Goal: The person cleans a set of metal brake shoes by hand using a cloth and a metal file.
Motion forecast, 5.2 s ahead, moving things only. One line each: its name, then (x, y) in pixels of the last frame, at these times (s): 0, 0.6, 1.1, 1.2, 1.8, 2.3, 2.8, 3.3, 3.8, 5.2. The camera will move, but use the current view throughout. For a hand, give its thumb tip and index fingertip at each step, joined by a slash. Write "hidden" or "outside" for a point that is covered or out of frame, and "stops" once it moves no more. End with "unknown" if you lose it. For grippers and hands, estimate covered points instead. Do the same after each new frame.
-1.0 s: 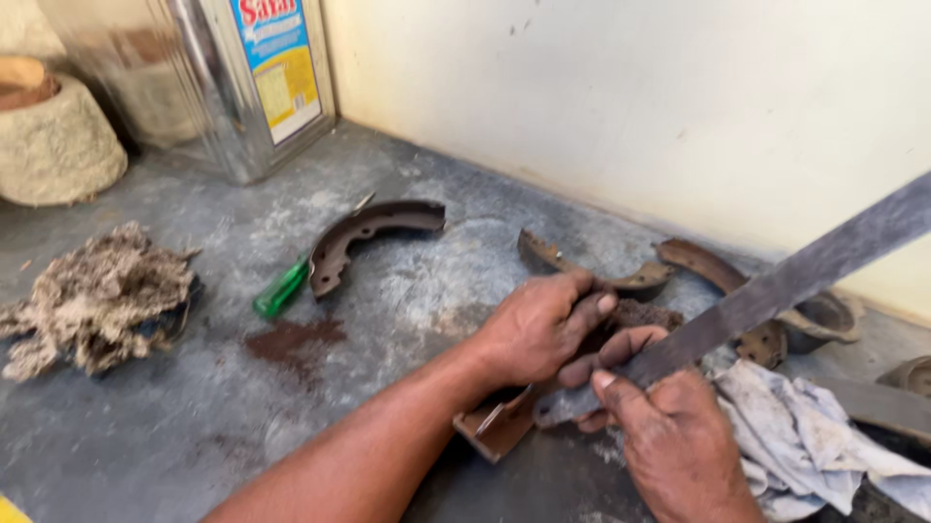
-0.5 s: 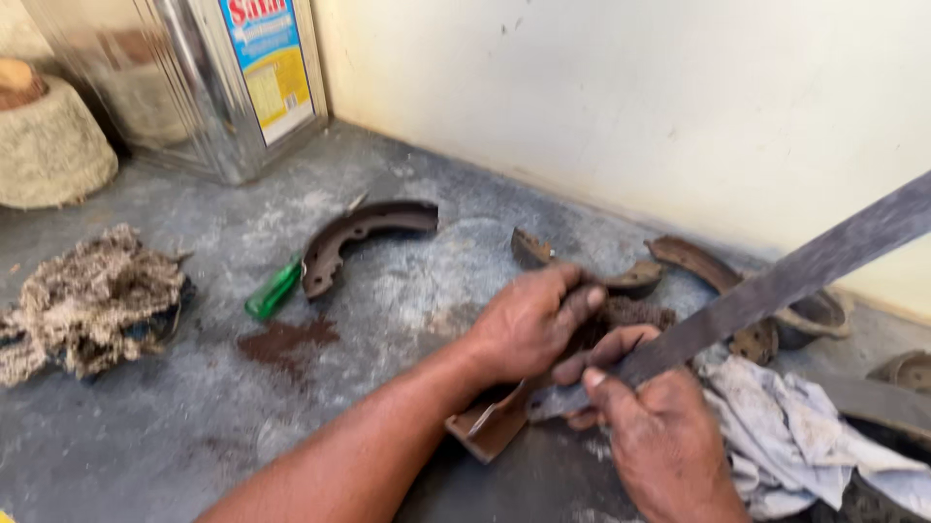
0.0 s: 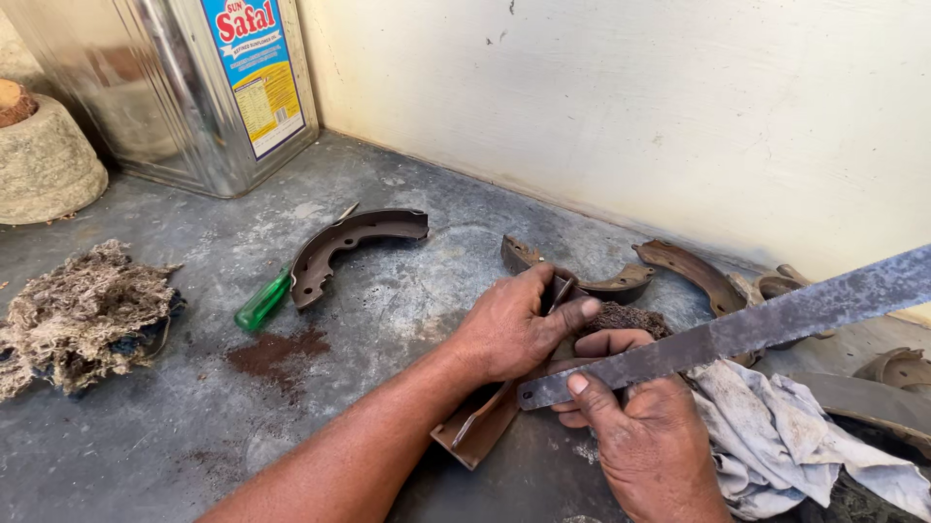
rusty curved brake shoe: (512, 388) (512, 390) (513, 388) (506, 389) (512, 396) (513, 393) (516, 375) (533, 355) (537, 356) (536, 365)
long flat metal file blade: (745, 330) (732, 312) (733, 312) (730, 304) (719, 303) (700, 299) (747, 347) (754, 346) (755, 328) (745, 293)
left hand: (593, 308)/(562, 304) (592, 297)/(557, 302) (591, 301)/(554, 300) (585, 295)/(551, 296) (586, 298)/(551, 293) (591, 294)/(554, 293) (586, 317)/(546, 267) (563, 284)/(561, 258) (575, 281)/(571, 252) (579, 287)/(574, 254)
right hand: (574, 368)/(581, 349) (567, 369)/(571, 368) (562, 372)/(566, 375) (569, 368)/(569, 369) (566, 381)/(569, 381) (553, 387)/(556, 389) (591, 372)/(592, 368) (585, 357)/(587, 354) (593, 353)/(590, 352) (577, 364)/(573, 380)

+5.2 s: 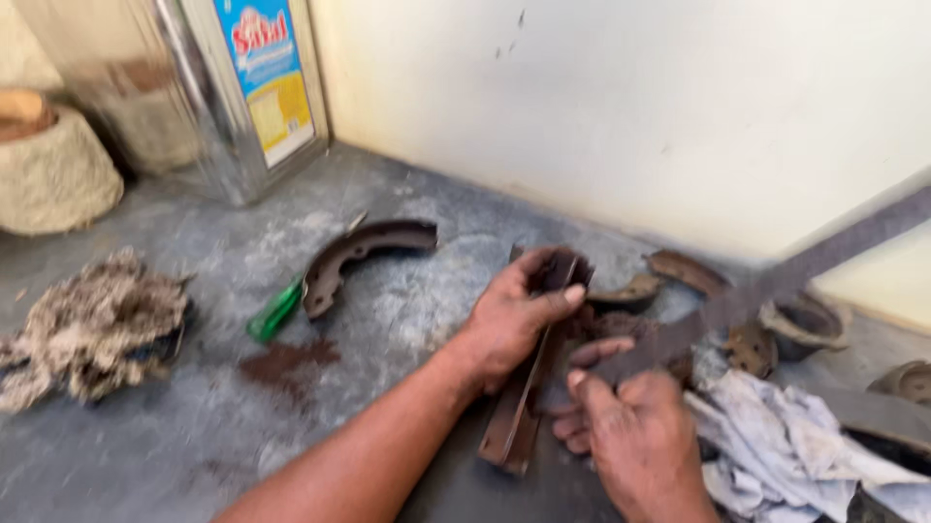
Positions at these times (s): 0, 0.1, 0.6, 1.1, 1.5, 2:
rusty curved brake shoe: (538, 370) (535, 368) (501, 401) (521, 355) (524, 358) (529, 358)
long flat metal file blade: (745, 298) (766, 338) (820, 334) (800, 370) (785, 343) (785, 343)
dark brown rag wad: (627, 328) (627, 328) (627, 328) (627, 328) (590, 338) (550, 289)
left hand: (580, 293)/(575, 260) (581, 289)/(578, 254) (603, 327)/(603, 267) (550, 277)/(553, 266) (543, 254)/(555, 258) (553, 258)/(567, 269)
right hand: (578, 370)/(575, 385) (595, 367)/(594, 361) (701, 372)/(694, 360) (790, 388)/(839, 383) (601, 366)/(622, 306) (598, 328)/(623, 288)

